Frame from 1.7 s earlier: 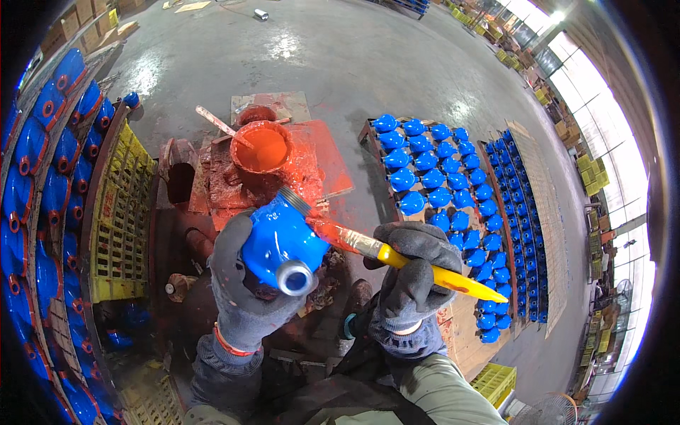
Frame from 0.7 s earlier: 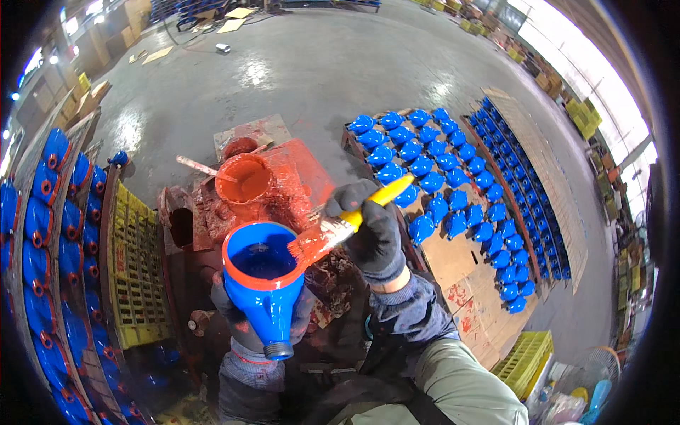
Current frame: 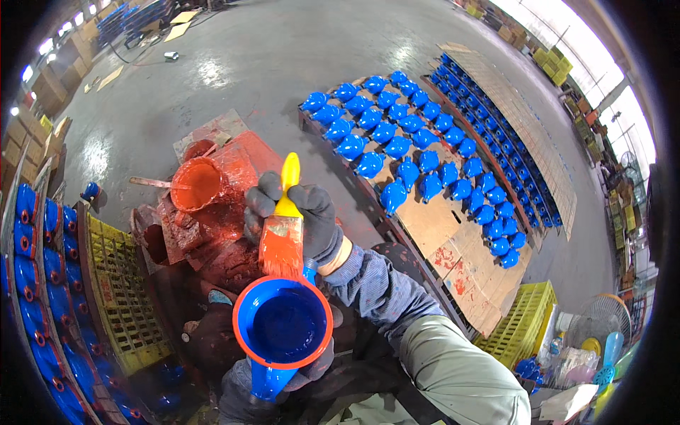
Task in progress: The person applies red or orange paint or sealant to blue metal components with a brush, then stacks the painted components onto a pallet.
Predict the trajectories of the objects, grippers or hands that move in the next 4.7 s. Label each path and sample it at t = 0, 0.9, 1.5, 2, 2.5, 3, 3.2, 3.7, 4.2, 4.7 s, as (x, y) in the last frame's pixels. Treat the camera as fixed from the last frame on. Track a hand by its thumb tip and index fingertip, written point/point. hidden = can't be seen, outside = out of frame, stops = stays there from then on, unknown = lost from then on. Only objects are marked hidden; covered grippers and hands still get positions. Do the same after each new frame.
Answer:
yellow-handled paintbrush: (286, 210) (288, 198) (283, 186) (287, 193) (294, 192) (243, 212) (227, 219) (333, 238) (376, 345) (352, 295)
blue metal valve housing: (282, 329) (246, 258) (232, 262) (258, 254) (259, 267) (247, 275) (251, 267) (232, 253) (301, 386) outside
left hand: (261, 298)/(324, 309) (259, 266)/(218, 236) (185, 279)/(236, 233) (275, 263)/(238, 239) (243, 262)/(241, 241) (234, 255)/(261, 234) (229, 264)/(269, 231) (192, 260)/(227, 228) (325, 383)/(283, 393) outside
right hand: (301, 191)/(277, 192) (271, 195)/(270, 191) (293, 176)/(269, 182) (276, 188)/(270, 187) (284, 186)/(282, 183) (266, 220)/(241, 214) (265, 240)/(250, 218) (354, 226)/(334, 243) (385, 341)/(376, 340) (363, 291)/(343, 291)

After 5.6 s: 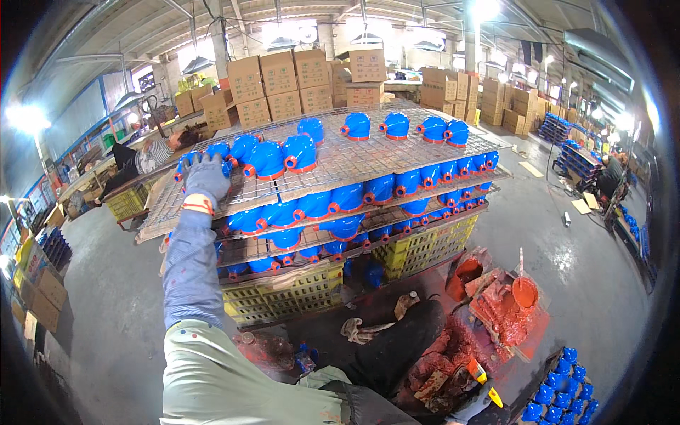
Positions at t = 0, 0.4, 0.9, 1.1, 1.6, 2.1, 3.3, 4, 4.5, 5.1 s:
yellow-handled paintbrush: (486, 382) (505, 409) outside outside outside outside (535, 313) (546, 324) (552, 330) (549, 330)
blue metal valve housing: outside outside outside outside outside outside (497, 242) (512, 260) (536, 293) (533, 291)
left hand: (228, 174)/(219, 150) (452, 323)/(468, 306) outside outside outside outside (472, 237)/(492, 238) (495, 267)/(498, 258) (511, 333)/(523, 290) (518, 297)/(520, 295)
right hand: (489, 383)/(489, 375) (498, 412)/(510, 405) outside outside outside outside (533, 311)/(536, 310) (554, 326)/(550, 320) (558, 334)/(556, 332) (554, 331)/(553, 331)

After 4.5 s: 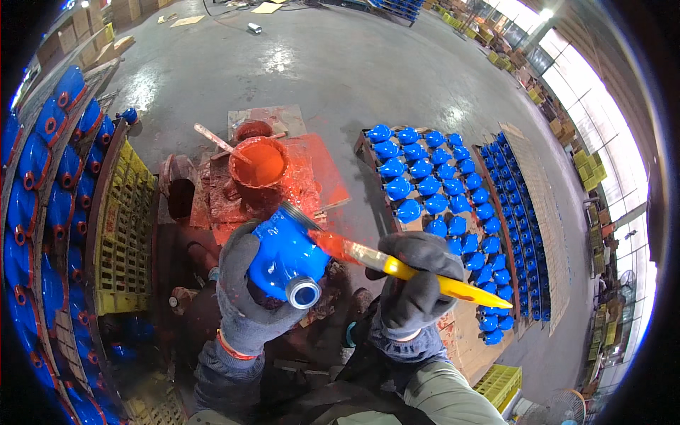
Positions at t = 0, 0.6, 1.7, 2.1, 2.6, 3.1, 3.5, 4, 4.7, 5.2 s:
yellow-handled paintbrush: (398, 268) (387, 260) (376, 222) (394, 198) (370, 217) (336, 205) (369, 186) (365, 212) (337, 205) (333, 195)
blue metal valve housing: (287, 258) (274, 245) (369, 315) (328, 270) (309, 257) (290, 262) (298, 255) (311, 258) (296, 274) (338, 266)
left hand: (313, 290)/(254, 240) (259, 270)/(257, 214) (310, 295)/(363, 317) (289, 256)/(307, 235) (319, 271)/(286, 220) (251, 239)/(304, 227) (227, 236)/(300, 224) (322, 267)/(298, 229) (276, 249)/(309, 237) (266, 245)/(326, 239)
right hand: (426, 283)/(404, 250) (407, 269)/(391, 242) (395, 211)/(378, 204) (420, 192)/(399, 182) (354, 209)/(355, 204) (356, 201)/(331, 193) (392, 191)/(366, 185) (350, 205)/(349, 204) (351, 200)/(324, 198) (358, 213)/(330, 206)

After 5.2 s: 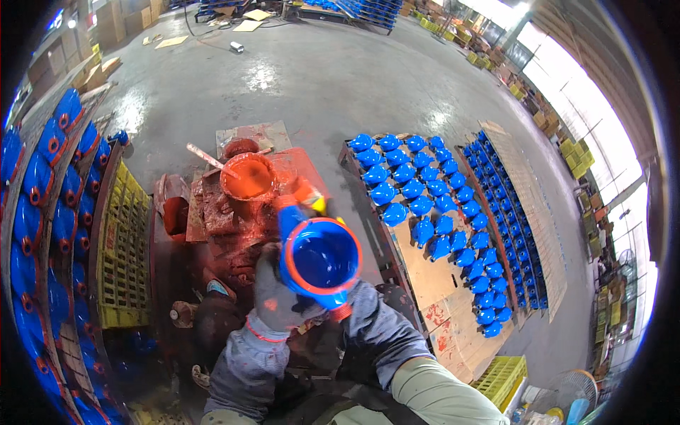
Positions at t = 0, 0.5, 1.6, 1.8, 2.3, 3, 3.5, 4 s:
yellow-handled paintbrush: (316, 201) (348, 307) (384, 300) (375, 282) (354, 297) (369, 278) (372, 259) (352, 253)
blue metal valve housing: (319, 257) (268, 230) (300, 281) (297, 276) (285, 271) (284, 269) (299, 277) (300, 274)
left hand: (258, 249)/(311, 239) (234, 233)/(268, 214) (315, 303)/(276, 270) (312, 296)/(272, 260) (302, 290)/(261, 255) (301, 290)/(262, 252) (303, 296)/(295, 255) (304, 293)/(303, 254)
right hand: (340, 216)/(314, 211) (353, 318)/(350, 287) (397, 297)/(383, 288) (386, 281)/(378, 269) (353, 296)/(353, 287) (380, 280)/(367, 270) (373, 257)/(367, 249) (337, 258)/(339, 249)

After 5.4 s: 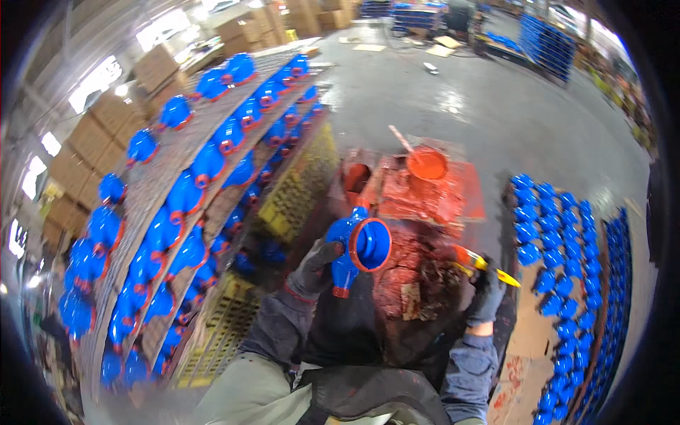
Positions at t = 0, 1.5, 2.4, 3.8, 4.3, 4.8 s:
yellow-handled paintbrush: (483, 265) (523, 341) (513, 354) (484, 217) (454, 176) (473, 187)
blue metal valve housing: (550, 305) (550, 305) (526, 335) (379, 172) (357, 147) (382, 154)
left hand: (335, 246)/(351, 225) (477, 341)/(494, 335) (471, 345)/(491, 343) (342, 163)/(377, 151) (326, 161)/(345, 146) (360, 171)/(374, 160)
right hand: (490, 263)/(483, 260) (518, 330)/(526, 331) (508, 349)/(515, 353) (481, 217)/(483, 205) (451, 173)/(452, 170) (478, 182)/(473, 180)

